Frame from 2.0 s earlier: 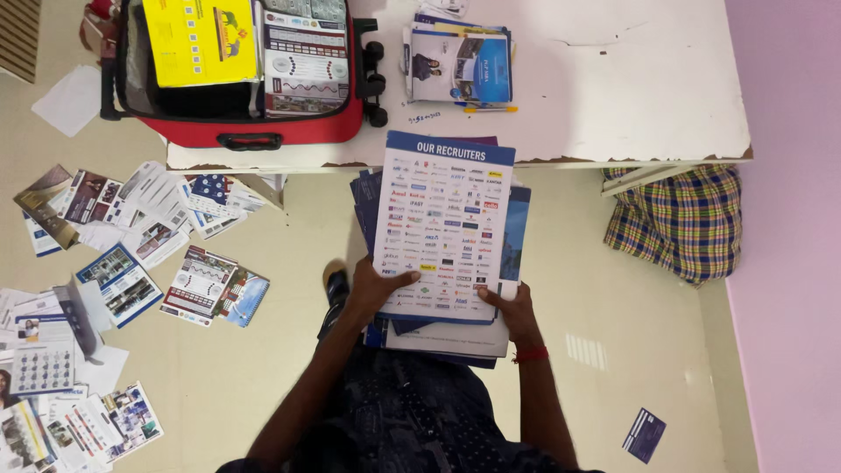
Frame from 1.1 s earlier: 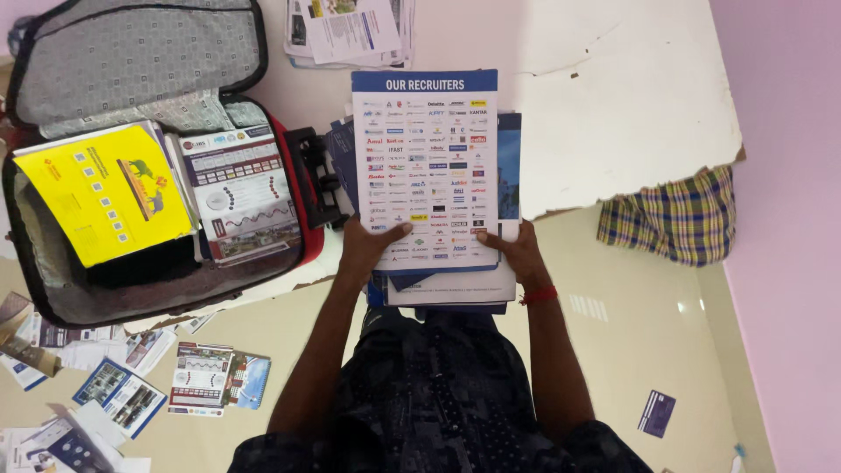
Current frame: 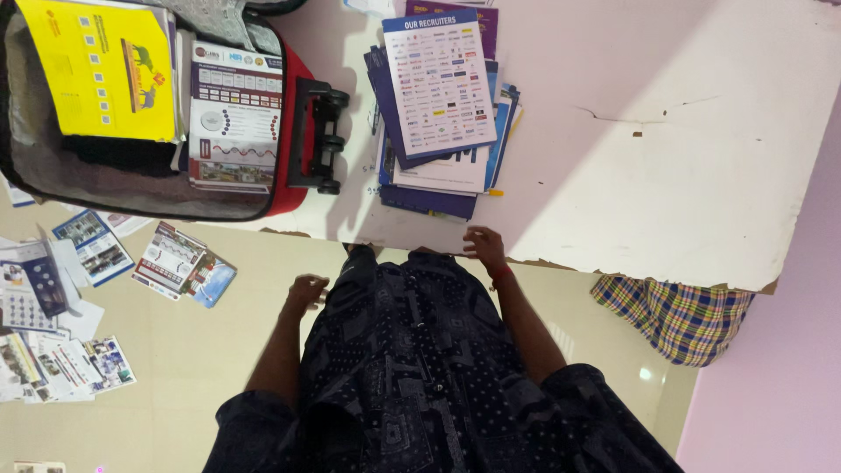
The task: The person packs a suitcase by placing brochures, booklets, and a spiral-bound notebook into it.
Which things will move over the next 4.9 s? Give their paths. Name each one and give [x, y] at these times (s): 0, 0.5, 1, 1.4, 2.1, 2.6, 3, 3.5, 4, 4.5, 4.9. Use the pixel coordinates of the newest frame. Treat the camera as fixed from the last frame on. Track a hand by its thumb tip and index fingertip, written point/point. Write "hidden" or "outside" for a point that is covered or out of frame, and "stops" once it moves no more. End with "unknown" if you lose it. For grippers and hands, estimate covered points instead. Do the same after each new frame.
navy hardcover diary with crest: [427, 202] [427, 202] [418, 204] [422, 218] [401, 190] [373, 180] [342, 188] [353, 192] [356, 192] [359, 195] [345, 195]
booklet with green landscape cover: hidden hidden hidden hidden hidden [405, 222] [405, 222] [410, 216] [414, 218] [396, 208] [355, 203]
left hand: [333, 277]/[329, 279] [364, 254]/[361, 253] [345, 240]/[343, 241] [362, 206]/[361, 199] [374, 207]/[388, 171] [330, 207]/[339, 181] [302, 209]/[304, 203] [314, 213]/[312, 202] stops
right hand: [467, 231]/[466, 228] [446, 216]/[456, 208] [452, 208]/[457, 212] [453, 243]/[457, 244] [444, 200]/[442, 193] [390, 174]/[379, 167] [422, 234]/[417, 230] [418, 227]/[415, 229] [430, 233]/[440, 227] [431, 221]/[443, 209] [383, 216]/[394, 205]

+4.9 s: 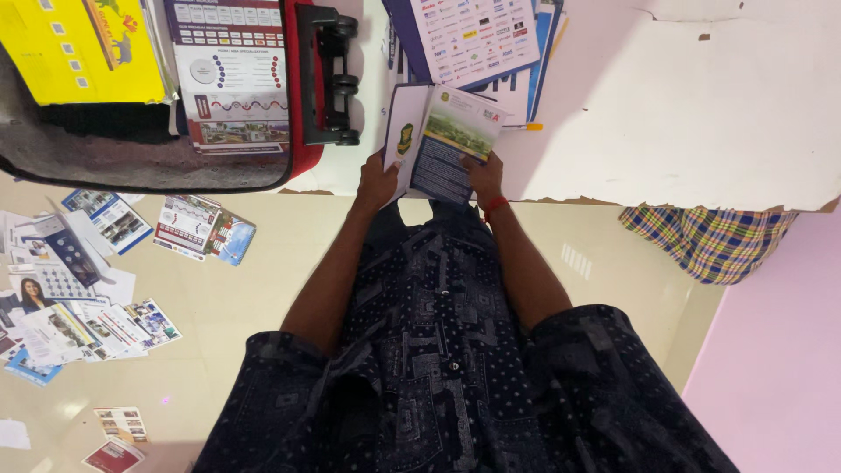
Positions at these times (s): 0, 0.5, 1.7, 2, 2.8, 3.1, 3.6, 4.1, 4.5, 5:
navy hardcover diary with crest: [413, 137] [413, 122] [471, 180] [463, 238] [417, 273] [424, 284] [378, 276] [280, 232] [74, 297] [96, 215]
booklet with green landscape cover: [455, 145] [445, 139] [499, 176] [484, 250] [433, 293] [437, 300] [401, 252] [262, 142] [34, 209] hidden
left hand: [397, 162]/[391, 148] [405, 157]/[405, 136] [439, 187]/[447, 138] [435, 232]/[450, 176] [424, 256]/[444, 212] [434, 262]/[459, 219] [417, 237]/[430, 195] [358, 174]/[344, 138] [255, 203]/[245, 178] [237, 191]/[226, 154]
right hand: [463, 158]/[474, 145] [459, 149]/[465, 134] [536, 176]/[537, 153] [540, 205]/[545, 193] [560, 239]/[560, 213] [557, 239]/[559, 211] [536, 233]/[527, 215] [436, 171]/[467, 152] [367, 184]/[388, 126] [317, 184]/[318, 174]

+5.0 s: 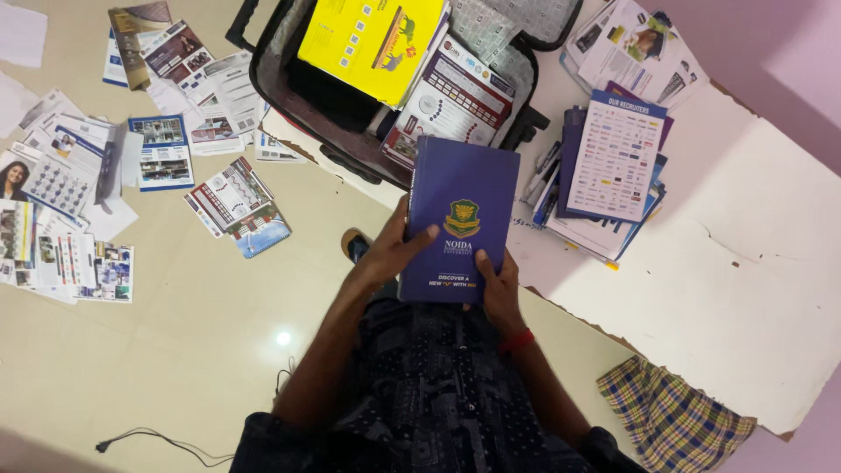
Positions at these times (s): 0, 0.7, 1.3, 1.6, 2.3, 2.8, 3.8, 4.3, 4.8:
"Our Recruiters" sheet: [616, 156] [616, 156] [616, 156] [616, 156] [616, 156] [616, 156] [616, 156] [609, 142] [592, 165]
navy hardcover diary with crest: [460, 221] [456, 127] [472, 106] [483, 102] [480, 99] [518, 85] stops
left hand: [436, 228]/[426, 194] [410, 168]/[403, 151] [424, 148]/[419, 130] [422, 154]/[428, 126] [421, 171]/[433, 136] [420, 199]/[427, 196] [495, 199]/[494, 201] [464, 205]/[461, 209] [509, 189]/[496, 195]
right hand: [479, 249]/[473, 240] [448, 189]/[437, 187] [448, 169]/[449, 164] [449, 173]/[453, 169] [443, 169]/[447, 171] [490, 219]/[490, 214] [532, 199]/[525, 200] [533, 188]/[544, 215] [526, 222]/[527, 218]

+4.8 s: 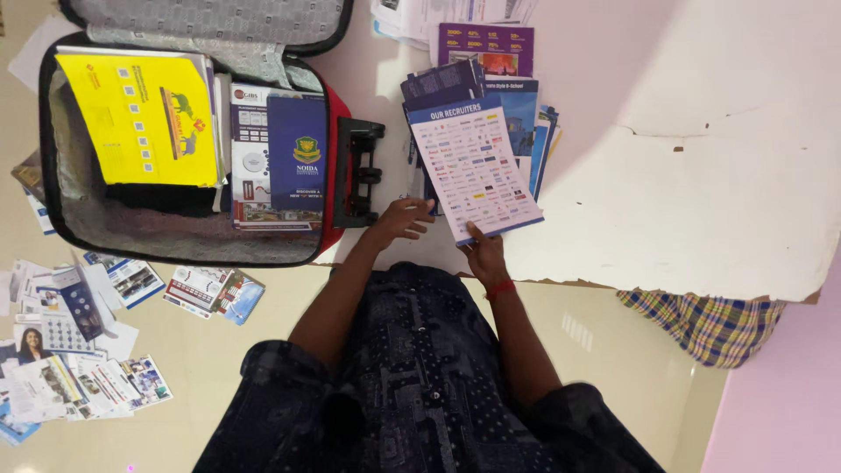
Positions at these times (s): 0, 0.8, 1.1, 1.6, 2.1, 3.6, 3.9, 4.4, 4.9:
"Our Recruiters" sheet: [474, 169] [162, 214] [171, 187] [217, 165] [223, 165] [240, 168] [232, 171] [47, 182] [159, 185]
navy hardcover diary with crest: [298, 154] [298, 154] [298, 154] [298, 154] [298, 154] [298, 154] [298, 154] [298, 154] [327, 155]
left hand: [431, 204]/[429, 208] [250, 217]/[252, 190] [239, 197]/[219, 167] [269, 190]/[254, 162] [277, 228]/[256, 197] [262, 212]/[260, 208] [276, 212]/[271, 209] [169, 230]/[173, 211] [213, 241]/[204, 205]
right hand: [470, 224]/[474, 216] [343, 215]/[353, 188] [320, 206]/[332, 180] [312, 212]/[333, 179] [315, 221]/[297, 192] [322, 236]/[319, 197] [321, 231]/[326, 196] [312, 209]/[340, 175] [313, 196]/[356, 163]

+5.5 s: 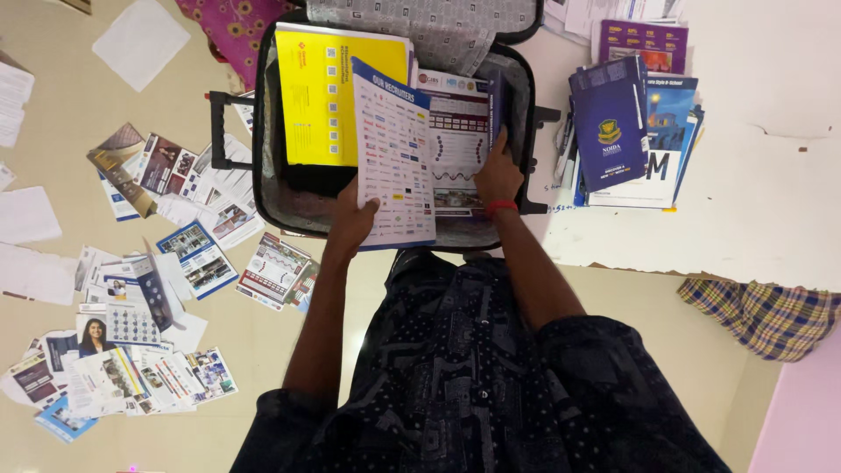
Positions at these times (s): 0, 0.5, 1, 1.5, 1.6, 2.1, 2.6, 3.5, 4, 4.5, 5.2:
"Our Recruiters" sheet: [394, 158] [408, 139] [445, 149] [398, 172] [394, 166] [379, 166] [371, 159] [361, 140] stops
navy hardcover diary with crest: [498, 121] [551, 137] [506, 164] stops
PGDM brochure: [657, 145] [657, 145] [657, 145] [657, 145] [657, 145] [657, 145] [657, 145] [657, 145] [567, 145] [641, 165] [324, 205]
left hand: [375, 202]/[372, 171] [377, 193]/[380, 165] [394, 193]/[397, 172] [367, 200]/[366, 181] [366, 196]/[364, 184] [368, 194]/[371, 188] [355, 227]/[353, 215] [478, 229]/[485, 205] [488, 228]/[483, 199] [473, 227]/[465, 218] [313, 227]/[304, 200]
right hand: [478, 172]/[508, 124] [556, 169]/[575, 152] [603, 204]/[588, 202] [447, 216]/[450, 205] [418, 233]/[423, 207] [408, 236]/[403, 192] [391, 234]/[403, 190] [530, 204]/[542, 197] [556, 187]/[567, 183] [644, 224]/[640, 216] [400, 232]/[402, 225]

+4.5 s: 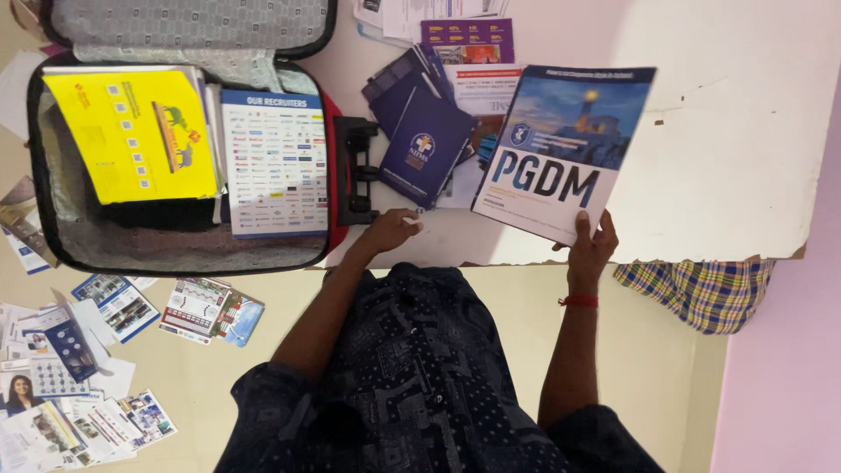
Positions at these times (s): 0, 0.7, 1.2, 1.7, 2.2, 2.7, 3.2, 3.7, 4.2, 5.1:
PGDM brochure: [562, 155] [286, 202] [323, 182] [321, 181] [331, 184] [325, 181] [327, 180] [326, 182] [321, 178] [331, 158]
yellow-topped bundle of brochures: [134, 135] [134, 135] [134, 135] [134, 135] [134, 135] [134, 135] [134, 135] [134, 135] [134, 135] [140, 165]
left hand: [421, 231]/[415, 222] [247, 244]/[235, 217] [285, 218]/[267, 194] [298, 233]/[266, 194] [296, 246]/[286, 213] [292, 249]/[271, 214] [289, 254]/[273, 214] [288, 252]/[271, 210] [262, 215]/[256, 213] [247, 214]/[247, 212]
right hand: [580, 214]/[577, 206] [342, 242]/[345, 234] [347, 236]/[376, 211] [339, 250]/[349, 214] [348, 252]/[327, 216] [343, 250]/[323, 217] [351, 241]/[327, 214] [349, 254]/[329, 211] [318, 237]/[315, 210] [277, 173]/[292, 135]

